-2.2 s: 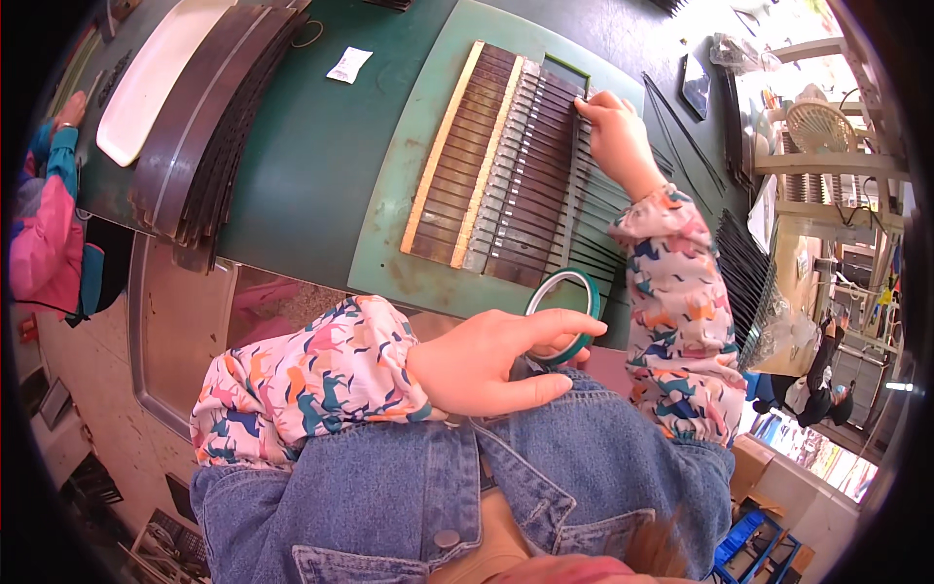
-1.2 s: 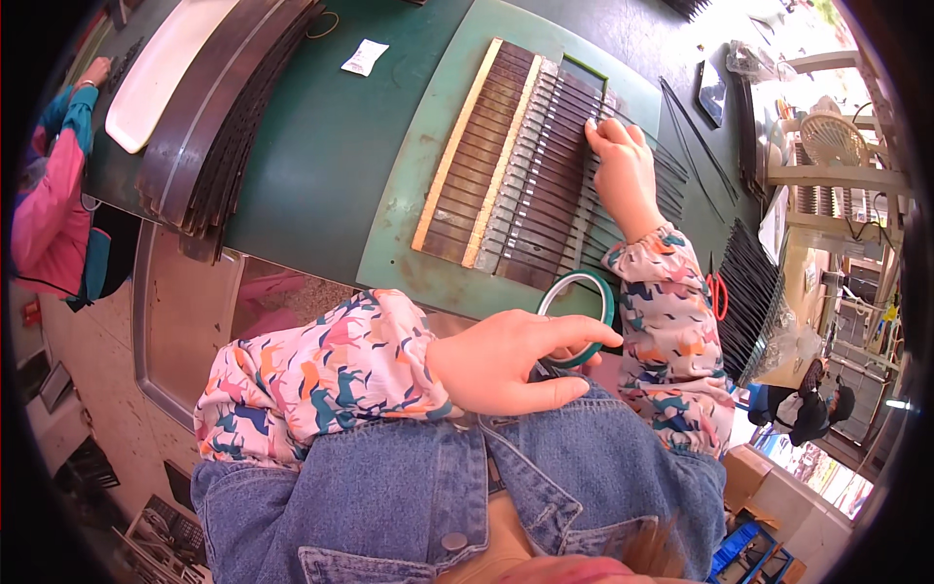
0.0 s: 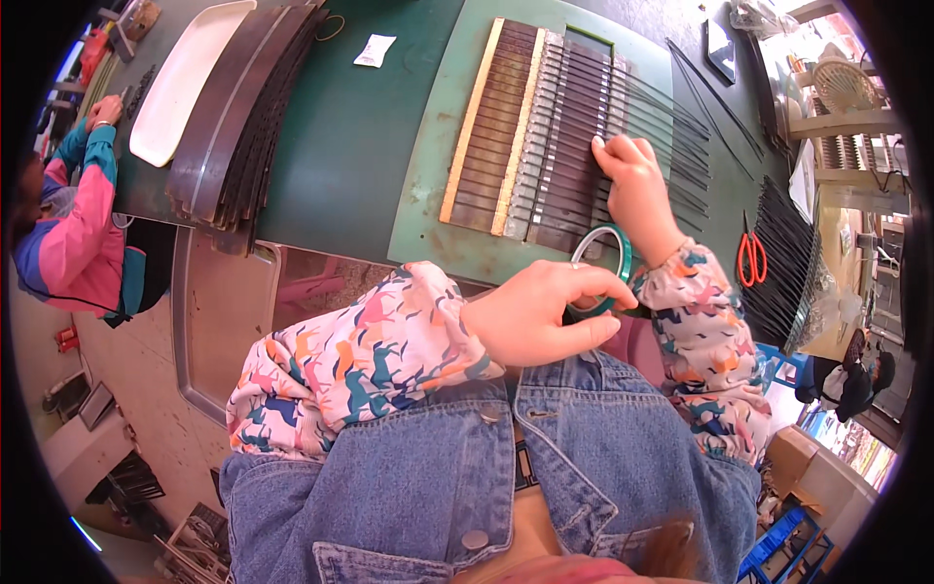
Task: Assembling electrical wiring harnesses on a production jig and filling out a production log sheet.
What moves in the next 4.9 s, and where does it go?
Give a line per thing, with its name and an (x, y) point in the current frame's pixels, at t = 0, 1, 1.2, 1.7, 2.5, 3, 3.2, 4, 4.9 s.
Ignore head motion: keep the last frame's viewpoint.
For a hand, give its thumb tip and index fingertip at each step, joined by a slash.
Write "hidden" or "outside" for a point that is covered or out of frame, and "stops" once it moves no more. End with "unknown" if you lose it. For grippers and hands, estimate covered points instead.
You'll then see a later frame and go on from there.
green tape roll: (600, 269) (585, 327) (586, 323) (590, 305) (540, 313) (514, 313) (364, 302) hidden hidden
red-handled scissors: (750, 254) (750, 254) (750, 254) (750, 254) (700, 259) (655, 232) (724, 222) hidden (750, 215)
taped row of dark strips with black wires: (598, 146) (598, 146) (598, 146) (598, 146) (598, 146) (598, 146) (598, 146) (598, 189) (781, 266)
left hand: (606, 330)/(624, 304) (578, 401)/(597, 391) (577, 386)/(595, 380) (583, 367)/(604, 362) (526, 246)/(570, 271) (489, 244)/(541, 262) (319, 248)/(371, 247) (285, 304)/(282, 295) (318, 206)/(330, 171)
right hand: (618, 174)/(591, 145) (599, 222)/(581, 190) (589, 225)/(580, 196) (588, 255)/(585, 224) (699, 262)/(697, 228) (658, 253)/(643, 230) (722, 218)/(716, 188) (585, 64)/(595, 76) (795, 352)/(792, 343)

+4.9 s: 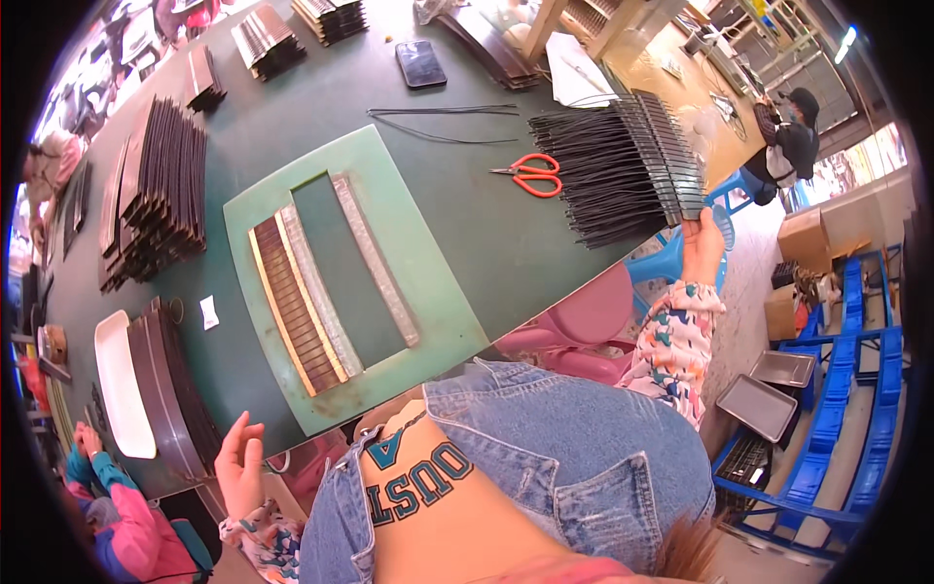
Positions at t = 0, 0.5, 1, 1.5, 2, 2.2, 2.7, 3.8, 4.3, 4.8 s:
bunch of loose black wires: (442, 120) (442, 120) (421, 98) (274, 206) (171, 447) (106, 469) (41, 314) hidden hidden hidden
left hand: (253, 443)/(243, 415) (301, 456)/(284, 420) (309, 468)/(287, 436) (287, 406)/(271, 374) (213, 451)/(223, 444) (143, 483)/(149, 475) (47, 308)/(53, 307) (176, 435)/(163, 381) (329, 418)/(334, 387) (534, 170)/(534, 160)
right hand: (704, 209)/(696, 205) (505, 144)/(505, 116) (458, 106)/(459, 91) (292, 172)/(282, 171) (271, 306)/(259, 297) (397, 204)/(386, 201) (484, 181)/(477, 181) (643, 189)/(647, 181) (666, 226)/(696, 217) (687, 226)/(701, 220)

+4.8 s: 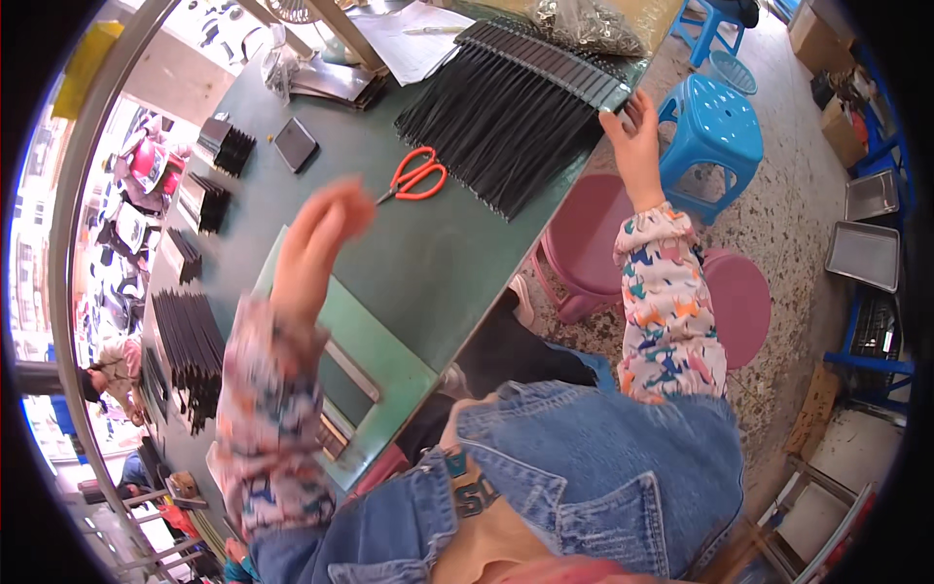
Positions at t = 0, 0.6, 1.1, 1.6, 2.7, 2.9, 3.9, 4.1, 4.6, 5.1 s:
taped row of dark strips with black wires: (514, 109) (515, 121) (506, 121) (500, 122) (474, 102) (466, 99) (466, 103) (468, 104) (473, 103) (463, 102)
stack of taped wire assemblies: (512, 120) (513, 131) (505, 130) (498, 130) (488, 122) (483, 121) (482, 121) (483, 122) (487, 121) (479, 121)
left hand: (333, 209)/(355, 187) (443, 29)/(465, 55) (420, 38)/(424, 73) (426, 31)/(441, 53) (428, 30)/(440, 50) (418, 28)/(431, 46) (413, 26)/(431, 47) (413, 27)/(432, 48) (416, 26)/(432, 47) (407, 25)/(421, 46)
right hand: (605, 112)/(631, 92) (635, 129)/(632, 121) (589, 152)/(636, 105) (583, 151)/(626, 98) (610, 141)/(602, 129) (607, 133)/(599, 128) (602, 123)/(606, 111) (603, 125)/(605, 114) (603, 115)/(613, 108) (613, 134)/(608, 122)

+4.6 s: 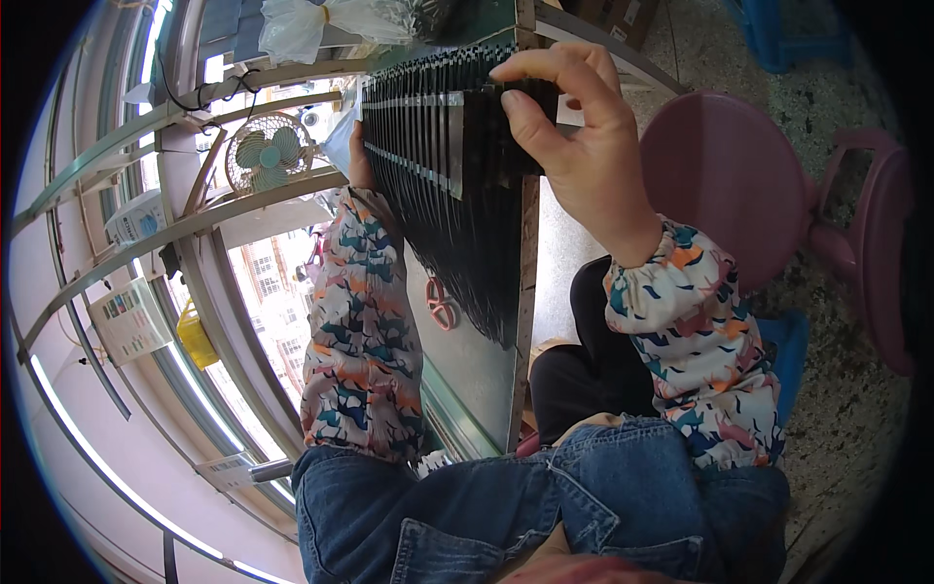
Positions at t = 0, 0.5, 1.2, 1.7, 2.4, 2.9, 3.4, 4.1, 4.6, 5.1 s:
taped row of dark strips with black wires: (428, 178) (424, 180) (432, 179) (440, 182) (468, 160) (423, 255) stops
stack of taped wire assemblies: (455, 182) (455, 183) (458, 182) (457, 187) (466, 174) (422, 274) stops
production log sheet: (341, 136) (341, 136) (341, 136) (341, 136) (341, 136) (341, 136) (341, 136) (361, 129) (302, 198) (444, 363)
clear white pen: (376, 107) (376, 107) (376, 107) (376, 107) (376, 107) (376, 107) (389, 128) (404, 153) (335, 184) (512, 402)
left hand: (353, 122)/(391, 114) (350, 125)/(386, 117) (354, 123)/(393, 115) (360, 121)/(399, 113) (389, 106)/(424, 103) (445, 335)/(457, 322) (477, 472)/(483, 462) (455, 464)/(462, 453) (484, 452)/(479, 438) (542, 422)/(504, 394)
right hand: (508, 105)/(503, 81) (574, 89)/(554, 76) (539, 104)/(534, 84) (531, 104)/(515, 85) (562, 49)/outside (412, 136)/(421, 121) (427, 58)/(430, 53) (429, 145)/(417, 132) (362, 155)/(365, 138) (541, 376)/(521, 357)

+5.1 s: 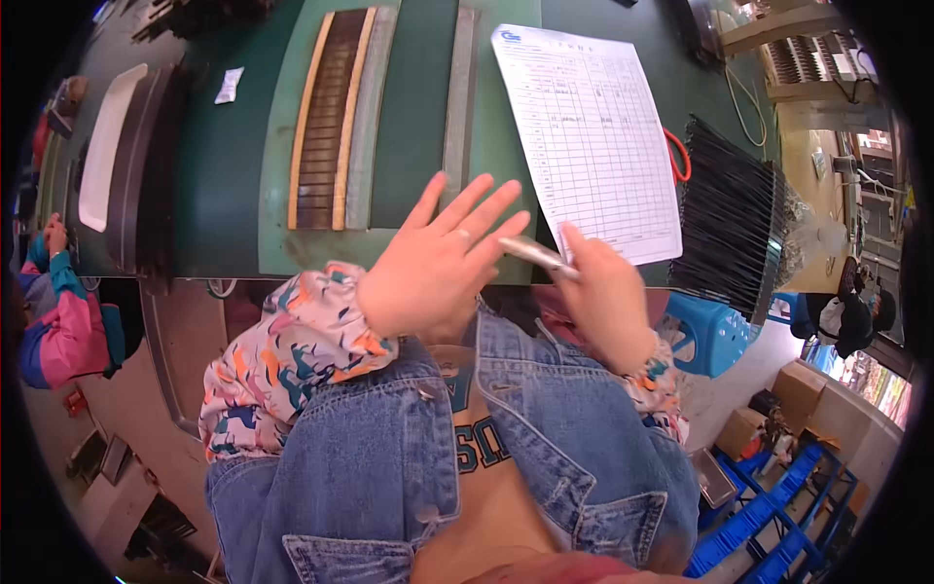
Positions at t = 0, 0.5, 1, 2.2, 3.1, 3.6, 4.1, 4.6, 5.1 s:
clear white pen: (539, 257) (644, 198) (649, 170) (607, 178) (624, 152) (612, 157) (617, 160) stops
left hand: (481, 278)/(512, 216) (540, 274)/(561, 232) (556, 255)/(562, 220) (624, 323)/(638, 278) (560, 242)/(567, 204) (558, 244)/(559, 210) (559, 243)/(559, 209) unknown
right hand: (560, 265)/(566, 228) (619, 177)/(610, 147) (626, 171)/(615, 149) (591, 162)/(601, 162) (579, 150)/(592, 166) (559, 156)/(574, 169) stops

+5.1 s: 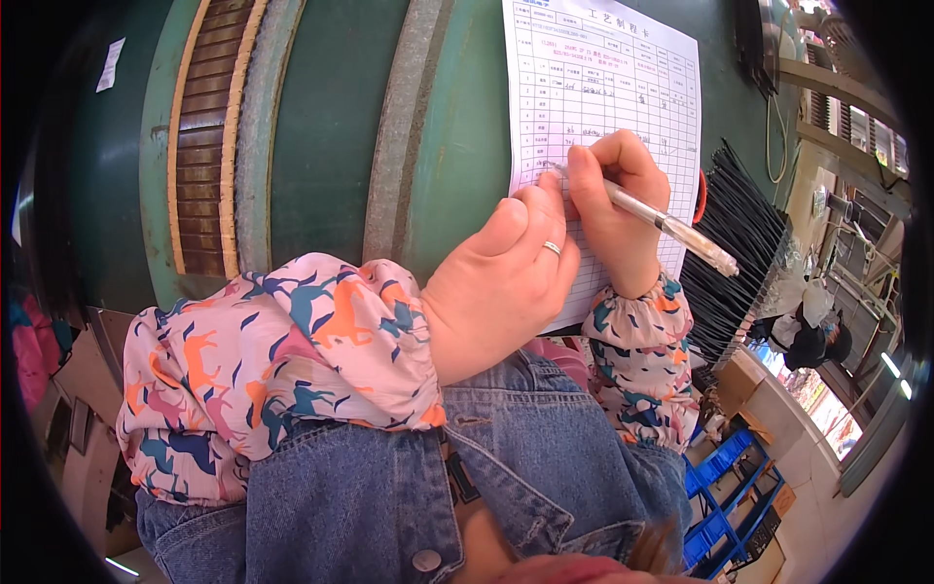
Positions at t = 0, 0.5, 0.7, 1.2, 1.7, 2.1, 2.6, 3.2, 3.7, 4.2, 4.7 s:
clear white pen: (651, 218) (654, 216) (649, 215) (651, 215) (653, 215) (693, 208) (696, 215) (680, 214) (667, 212) stops
left hand: (536, 257)/(538, 219) (533, 255)/(539, 220) (533, 256)/(537, 223) (533, 255)/(537, 222) (534, 255)/(538, 222) (534, 255)/(541, 224) (537, 258)/(534, 246) stops
right hand: (566, 152)/(581, 174) (572, 153)/(588, 174) (565, 151)/(582, 175) (571, 150)/(585, 173) (572, 150)/(589, 175) (642, 146)/(639, 174) (644, 155)/(641, 179) (613, 154)/(625, 169) (597, 146)/(607, 170) stops

